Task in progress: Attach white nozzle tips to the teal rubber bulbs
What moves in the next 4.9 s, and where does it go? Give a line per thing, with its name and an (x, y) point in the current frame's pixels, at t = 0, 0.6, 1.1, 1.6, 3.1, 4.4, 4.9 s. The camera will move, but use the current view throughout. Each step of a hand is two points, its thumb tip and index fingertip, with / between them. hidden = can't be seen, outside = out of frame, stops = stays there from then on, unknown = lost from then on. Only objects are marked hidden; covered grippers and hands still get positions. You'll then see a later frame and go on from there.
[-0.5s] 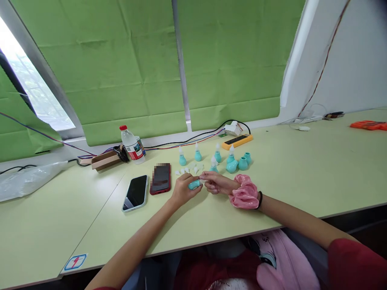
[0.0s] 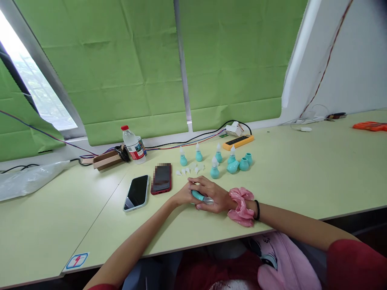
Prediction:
teal rubber bulb: (198, 195) (197, 194) (199, 192) (198, 191) (204, 193) (207, 185) (206, 188)
left hand: (204, 204)/(208, 193) (209, 202)/(208, 194) (211, 200)/(210, 192) (210, 197)/(210, 193) (197, 182)/(200, 176) (195, 181)/(197, 176) (195, 180)/(195, 180)
right hand: (199, 209)/(189, 190) (199, 193)/(189, 188) (204, 180)/(193, 180) (201, 180)/(193, 183) (201, 186)/(200, 189) stops

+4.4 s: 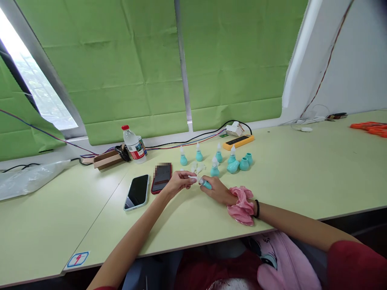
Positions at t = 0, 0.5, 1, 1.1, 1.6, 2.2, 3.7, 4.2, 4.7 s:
teal rubber bulb: (207, 184) (207, 187) (206, 187) (206, 187) (207, 186) (246, 146) (261, 156) stops
white nozzle tip: (193, 178) (196, 181) (196, 182) (196, 182) (197, 183) (249, 132) (265, 143) stops
left hand: (195, 181)/(197, 176) (196, 179)/(195, 179) (197, 179)/(192, 183) (198, 180)/(192, 183) (198, 180)/(195, 182) (200, 183)/(199, 170) (201, 177)/(203, 169) (192, 184)/(201, 171) (193, 182)/(199, 176)
right hand: (202, 186)/(203, 188) (199, 187)/(202, 189) (198, 187)/(200, 189) (197, 188)/(199, 190) (199, 187)/(199, 189) (246, 135)/(245, 136) (205, 176)/(197, 165) (203, 181)/(199, 172) (206, 183)/(199, 178)

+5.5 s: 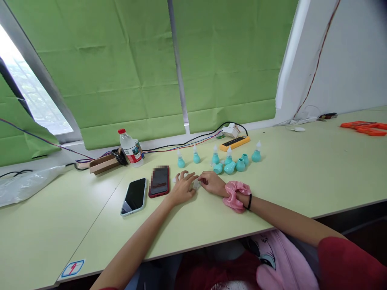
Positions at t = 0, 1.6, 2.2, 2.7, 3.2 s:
left hand: (193, 190)/(200, 178) (195, 182)/(197, 185) (195, 182)/(198, 186) unknown

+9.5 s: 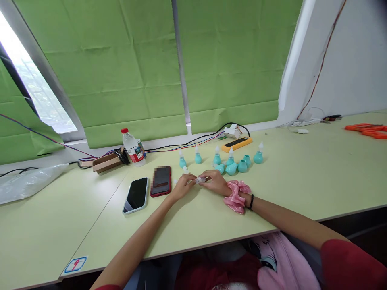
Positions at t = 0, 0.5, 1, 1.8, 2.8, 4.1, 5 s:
teal rubber bulb: (220, 168) (220, 168) (220, 168) (220, 168) (220, 168) (205, 172) (213, 166)
translucent white nozzle: (200, 180) (200, 182) (199, 181) (199, 182) (196, 181) (192, 177) (191, 177)
right hand: (200, 183)/(198, 179) (199, 184)/(199, 183) (199, 184)/(198, 182) (201, 184)/(196, 180) (201, 183)/(198, 175) (204, 177)/(205, 169) (229, 174)/(228, 171)

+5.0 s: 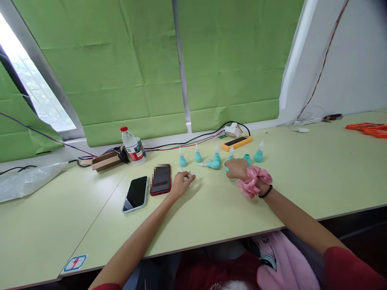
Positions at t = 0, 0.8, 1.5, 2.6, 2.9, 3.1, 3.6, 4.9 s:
teal rubber bulb: (228, 169) (213, 170) (204, 171) (201, 173) (201, 175) (202, 177) (204, 176) (205, 173)
left hand: (194, 175)/(193, 180) (193, 174)/(191, 181) (192, 175)/(192, 173) (189, 174)/(192, 172) (190, 176)/(193, 173) (192, 177)/(194, 174) (194, 177)/(196, 173) (185, 179)/(182, 178)
right hand: (229, 173)/(228, 170) (207, 171)/(205, 168) (210, 177)/(204, 179) (205, 180)/(197, 179) (206, 181)/(198, 178) (208, 179)/(199, 176) (207, 172)/(199, 170) (205, 169)/(200, 169)

